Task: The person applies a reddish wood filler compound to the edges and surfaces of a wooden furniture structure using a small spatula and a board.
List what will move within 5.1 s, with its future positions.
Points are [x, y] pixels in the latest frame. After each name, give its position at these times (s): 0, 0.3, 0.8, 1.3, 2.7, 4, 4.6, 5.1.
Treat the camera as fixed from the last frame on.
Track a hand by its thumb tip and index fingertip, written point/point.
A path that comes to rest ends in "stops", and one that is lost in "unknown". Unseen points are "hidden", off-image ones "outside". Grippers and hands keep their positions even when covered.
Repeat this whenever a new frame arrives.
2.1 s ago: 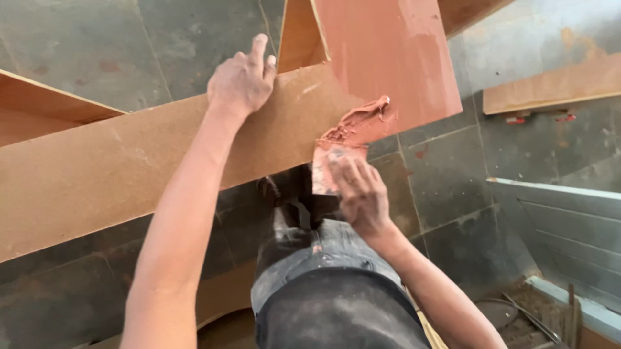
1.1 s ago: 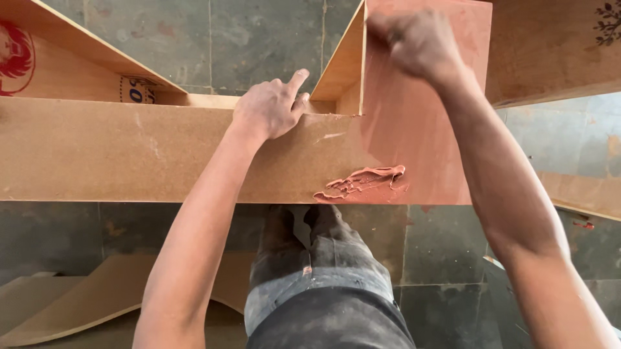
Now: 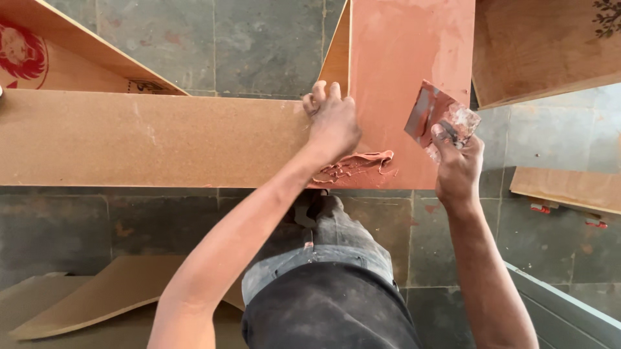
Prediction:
flat metal putty spatula: [441, 120] [412, 146] [479, 42] [462, 94] [359, 172] [236, 176] [309, 172] [303, 141]
left hand: [343, 127]/[345, 118] [329, 126]/[384, 91] [305, 114]/[361, 94] [312, 97]/[327, 68] [265, 88]/[261, 55] [195, 99]/[197, 67] [204, 99]/[212, 78] [199, 99]/[205, 68]
right hand: [436, 127]/[431, 121] [423, 147]/[414, 125] [492, 54]/[489, 54] [483, 101]/[445, 92] [361, 187]/[354, 165] [243, 204]/[236, 174] [320, 189]/[315, 176] [296, 145]/[295, 124]

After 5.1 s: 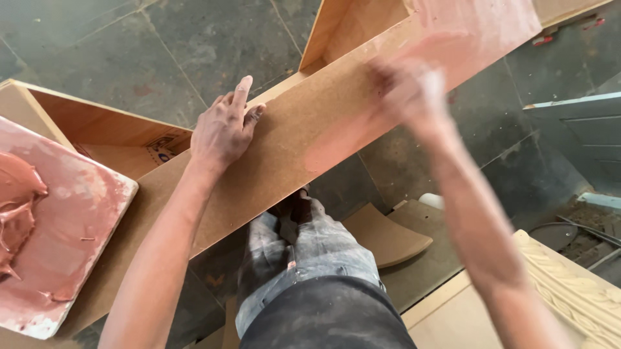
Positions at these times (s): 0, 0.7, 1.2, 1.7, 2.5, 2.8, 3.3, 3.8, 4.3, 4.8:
flat metal putty spatula: [388, 74] [419, 22] [447, 9] [304, 80] [399, 62] [427, 40] [381, 37] [374, 18] [266, 105] [310, 112]
left hand: [262, 107]/[246, 77] [257, 106]/[241, 77] [257, 107]/[240, 76] [231, 91]/[218, 61] [219, 114]/[196, 83] [219, 114]/[197, 83] [219, 114]/[193, 83] [217, 115]/[191, 84] [191, 109]/[168, 77] [157, 115]/[147, 73]
right hand: [383, 83]/[370, 65] [418, 30]/[422, 9] [449, 18]/[437, 9] [317, 96]/[306, 85] [404, 91]/[393, 64] [416, 29]/[421, 48] [383, 44]/[376, 31] [374, 38]/[363, 25] [275, 117]/[262, 108] [319, 127]/[302, 103]

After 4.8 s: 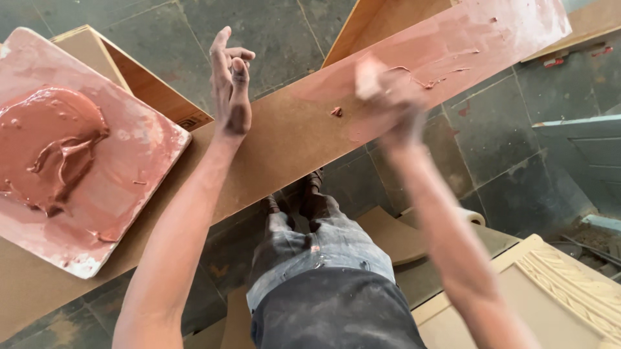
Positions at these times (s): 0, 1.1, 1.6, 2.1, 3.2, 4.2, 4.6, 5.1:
flat metal putty spatula: [373, 80] [369, 154] [438, 126] [463, 139] [319, 176] [414, 62] [279, 182] [309, 196]
left hand: [237, 63]/[226, 29] [258, 74]/[241, 42] [261, 73]/[241, 42] [266, 79]/[248, 48] [272, 67]/[257, 40] [270, 65]/[256, 37] [257, 65]/[252, 33] [262, 65]/[256, 34]
right hand: [378, 96]/[367, 70] [367, 172]/[349, 152] [439, 135]/[444, 122] [470, 141]/[464, 141] [341, 185]/[322, 167] [417, 71]/[407, 73] [306, 190]/[285, 166] [323, 201]/[312, 184]

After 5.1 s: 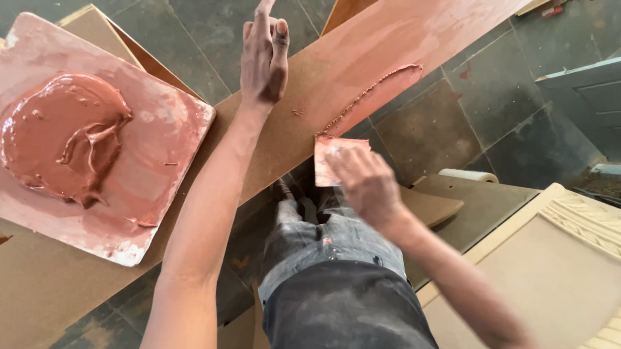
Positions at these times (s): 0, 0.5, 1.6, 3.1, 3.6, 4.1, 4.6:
flat metal putty spatula: [341, 161] [379, 90] [394, 124] [249, 212] [277, 169] [259, 70] [189, 91]
square mixing board with reddish filler: [87, 139] [87, 139] [87, 139] [87, 139] [87, 139] [93, 147] [90, 154]
left hand: [283, 23]/outside [285, 23]/outside [277, 28]/[273, 25] [263, 26]/[267, 18] [83, 200]/[81, 174] [136, 245]/[89, 253] [74, 251]/[78, 230]
right hand: [355, 165]/[343, 147] [389, 91]/[371, 82] [385, 130]/[382, 127] [278, 215]/[250, 194] [294, 174]/[277, 155] [261, 69]/[251, 60] [196, 85]/[191, 89]

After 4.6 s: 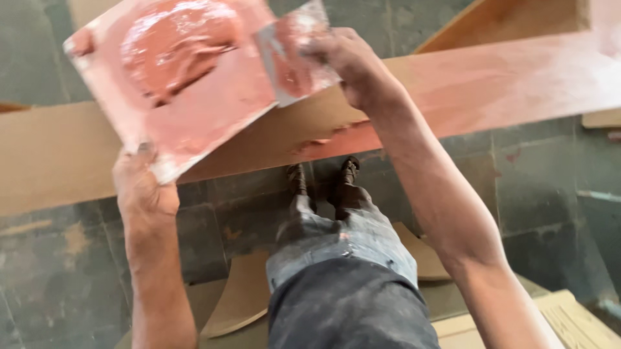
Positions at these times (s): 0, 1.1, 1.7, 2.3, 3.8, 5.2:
flat metal putty spatula: [297, 52] outside [557, 149] outside [594, 111] [377, 111]
square mixing board with reddish filler: [182, 70] [573, 69] [553, 81] [562, 79] [577, 69] [583, 110]
left hand: [140, 138]/[149, 124] [523, 121]/[509, 110] [488, 125]/[485, 132] [493, 128]/[502, 135] [503, 145]/[511, 138] [219, 74]/[210, 45]
right hand: [306, 50]/[298, 52] outside [540, 164]/[556, 142] outside [607, 124]/[582, 110] [383, 125]/[368, 108]

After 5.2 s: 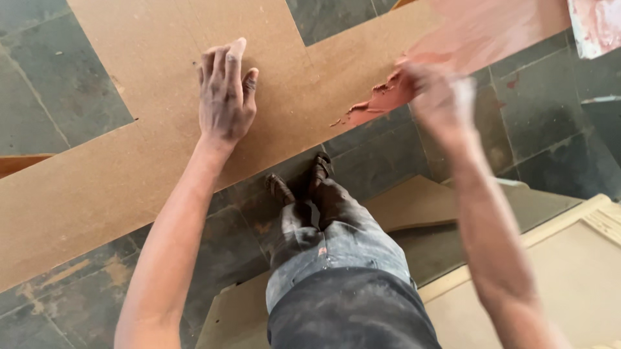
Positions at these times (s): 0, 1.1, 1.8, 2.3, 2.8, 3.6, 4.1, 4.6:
flat metal putty spatula: [415, 68] [515, 14] outside [442, 3] [420, 7] [327, 107] [433, 30] [392, 17]
left hand: [253, 70]/[239, 43] [286, 15]/outside [298, 6]/[281, 1] [299, 8]/[282, 5] [296, 5]/[280, 3] stops
right hand: [424, 80]/[404, 67] [515, 26]/[504, 15] [459, 15]/outside unknown

